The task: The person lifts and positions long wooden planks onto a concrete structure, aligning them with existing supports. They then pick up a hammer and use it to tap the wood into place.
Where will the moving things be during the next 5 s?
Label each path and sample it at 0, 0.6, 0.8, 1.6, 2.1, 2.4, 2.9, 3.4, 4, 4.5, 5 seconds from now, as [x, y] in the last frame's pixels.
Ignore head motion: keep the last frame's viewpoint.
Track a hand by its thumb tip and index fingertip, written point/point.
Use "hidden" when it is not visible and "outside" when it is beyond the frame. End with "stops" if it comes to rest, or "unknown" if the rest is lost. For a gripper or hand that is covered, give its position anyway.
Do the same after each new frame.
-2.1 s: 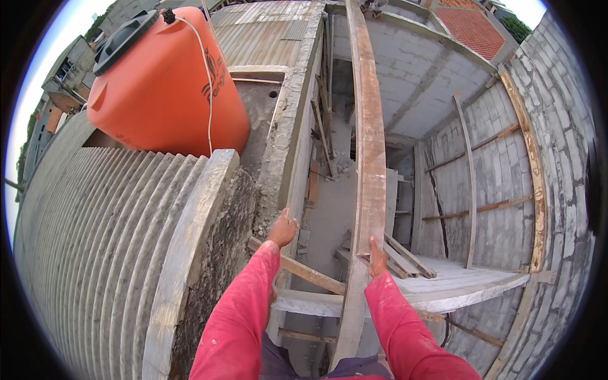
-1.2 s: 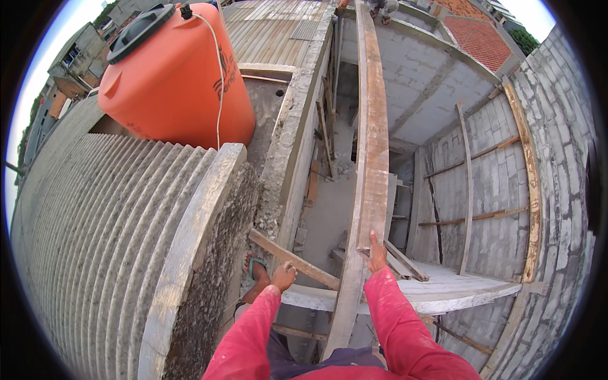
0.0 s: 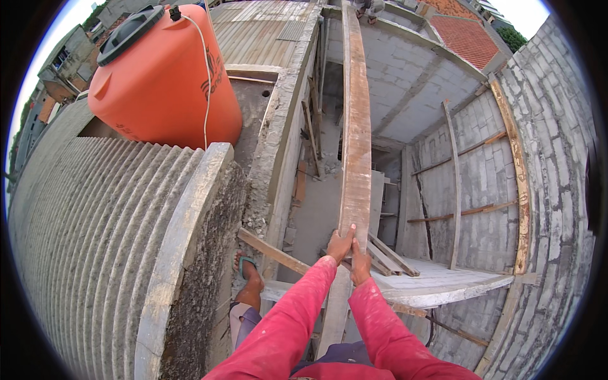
long brown wooden plank: [358, 128] [364, 136] [361, 126] [363, 144] [367, 147] [360, 167] [339, 189] [330, 204] [322, 215] [320, 214] [317, 228]
left hand: [355, 226]/[342, 231] [357, 254]/[346, 260] [356, 260]/[343, 262] [349, 281]/[355, 284] [341, 304]/[350, 304] [331, 329]/[336, 332] [301, 357]/[300, 349] outside/[274, 374] outside [292, 269]/[284, 264] [297, 318]/[292, 307]
right hand: [355, 240]/[352, 241] [357, 267]/[358, 269] [357, 273]/[359, 274] [365, 233]/[368, 226] [362, 203]/[369, 196] [354, 199]/[356, 195] [334, 233]/[331, 224] [331, 217]/[323, 222] [314, 236]/[328, 241] [302, 274]/[309, 272] [303, 322]/[294, 320]

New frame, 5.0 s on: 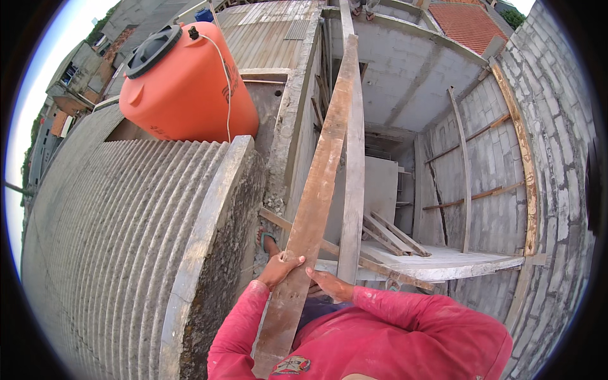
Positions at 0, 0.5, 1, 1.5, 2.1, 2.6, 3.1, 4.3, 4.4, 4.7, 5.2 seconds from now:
long brown wooden plank: [318, 190] [326, 193] [337, 207] [351, 257] [354, 271] [351, 275] [350, 276] [357, 277] [356, 277] [356, 273] [351, 270]
left hand: [304, 259]/[301, 255] [291, 327]/[281, 318] [288, 366]/[271, 352] [275, 369]/[268, 361] [287, 356]/[284, 335] [290, 348]/[281, 332] [303, 344]/[294, 329] [308, 338]/[299, 310] [307, 338]/[296, 310] [299, 340]/[281, 318] [318, 325]/[297, 303]
right hand: [310, 266]/[304, 271] [332, 171]/[326, 182] [339, 209]/[328, 215] [355, 246]/[345, 250] [353, 264]/[344, 266] [349, 268]/[341, 272] [350, 270]/[342, 272] [363, 267]/[353, 271] [363, 267]/[352, 271] [362, 264]/[352, 269] [355, 260]/[347, 263]

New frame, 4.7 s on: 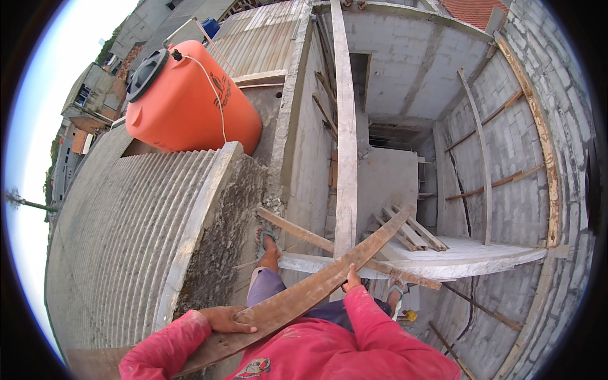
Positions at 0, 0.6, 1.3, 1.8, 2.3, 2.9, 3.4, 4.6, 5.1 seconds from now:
long brown wooden plank: [337, 272] [323, 266] [309, 240] [291, 199] [384, 234] [392, 256] [390, 270] [379, 245] [380, 237]
left hand: [254, 331]/[249, 309] [271, 318]/[261, 296] [328, 258]/[324, 240] [355, 246]/[356, 231] [410, 265]/[407, 244] [401, 257]/[409, 241] [395, 273]/[409, 263] [353, 225]/[348, 207] [351, 225]/[347, 207]
right hand: [354, 262]/[346, 267] [348, 258]/[342, 261] [374, 227]/[383, 218] [375, 278]/[382, 181] [421, 246]/[443, 224] [420, 277]/[442, 248] [414, 283]/[425, 265] [384, 246]/[395, 248] [387, 236]/[396, 241]

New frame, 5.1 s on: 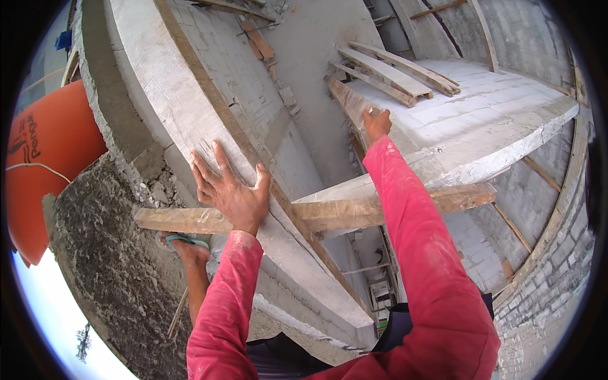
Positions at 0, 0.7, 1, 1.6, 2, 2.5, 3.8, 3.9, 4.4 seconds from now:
right hand: [363, 112]/[383, 113] [363, 102]/[378, 108] [362, 96]/[377, 104] [363, 91]/[375, 101] [365, 91]/[376, 100] [395, 118]/[402, 120] [427, 213]/[429, 179] [426, 216]/[425, 181] [429, 219]/[422, 185]

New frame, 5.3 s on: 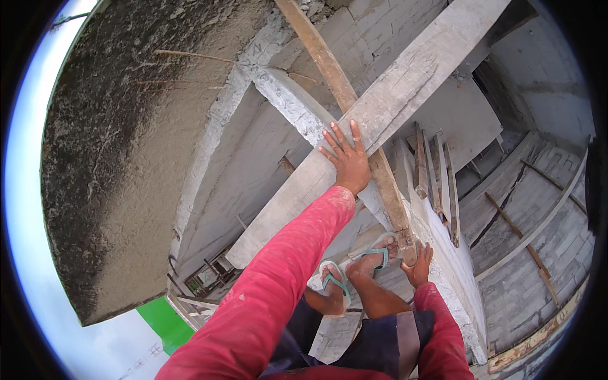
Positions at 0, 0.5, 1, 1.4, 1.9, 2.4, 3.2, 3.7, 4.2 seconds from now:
long pale grey plank: [394, 95] [394, 95] [394, 95] [394, 95] [394, 95] [394, 95] [394, 95] [325, 173] [331, 164]
short brown timber beam: [371, 147] [371, 147] [371, 147] [371, 147] [371, 147] [371, 147] [371, 147] [371, 147] [385, 155]
left hand: [360, 159]/[350, 123] [378, 146]/[363, 118] [293, 203]/[275, 184] [290, 235]/[258, 211] [287, 238]/[262, 210] [283, 239]/[258, 211] [279, 237]/[258, 213] [229, 252]/[238, 248] [229, 247]/[239, 242]
right hand: [402, 264]/[421, 241] [384, 182]/[400, 152] [397, 158]/[411, 133] [416, 143]/[430, 119] [406, 158]/[424, 135] [393, 162]/[407, 143] [392, 162]/[405, 143] [392, 159]/[405, 140] [395, 154]/[413, 129]

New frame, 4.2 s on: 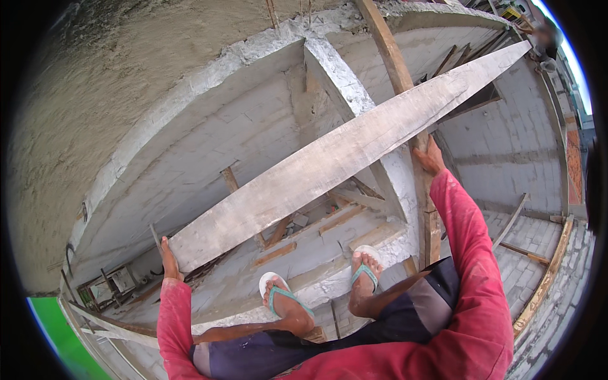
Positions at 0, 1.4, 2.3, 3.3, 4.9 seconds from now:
long pale grey plank: [366, 138] [349, 135] [308, 161] [232, 208] [325, 165]
short brown timber beam: [418, 141] [373, 150] [313, 134] [347, 122] [340, 174]
left hand: [162, 239]/[174, 238] [148, 232]/[166, 233] [164, 227]/[181, 237] [191, 238]/[170, 241] [180, 238]/[173, 236]
right hand: [413, 149]/[429, 133] [402, 254]/[414, 234] [359, 204]/[369, 182] [385, 192]/[402, 168] [353, 198]/[366, 176]

